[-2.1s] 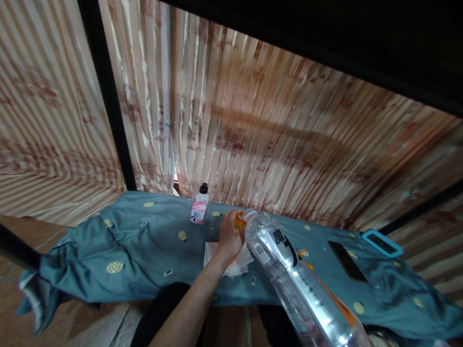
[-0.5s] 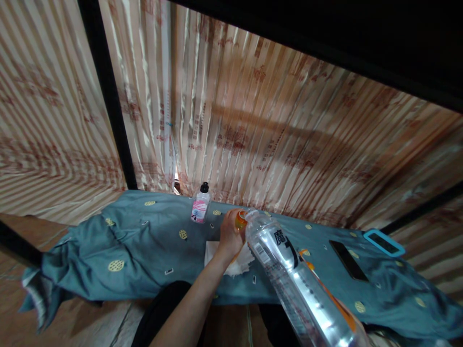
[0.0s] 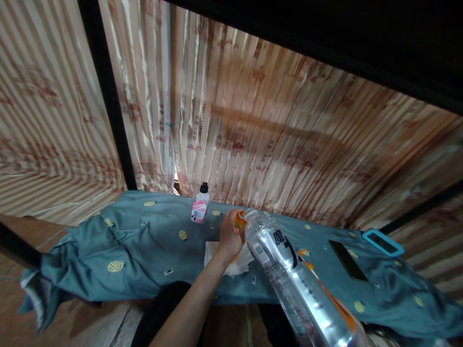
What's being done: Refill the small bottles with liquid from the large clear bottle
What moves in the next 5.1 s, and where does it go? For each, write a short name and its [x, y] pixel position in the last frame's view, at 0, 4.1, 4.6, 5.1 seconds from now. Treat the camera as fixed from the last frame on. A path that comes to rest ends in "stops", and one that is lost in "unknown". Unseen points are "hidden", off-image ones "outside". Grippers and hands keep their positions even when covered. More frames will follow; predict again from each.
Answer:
large clear bottle with silver label: [301, 286] hidden hidden [291, 280]

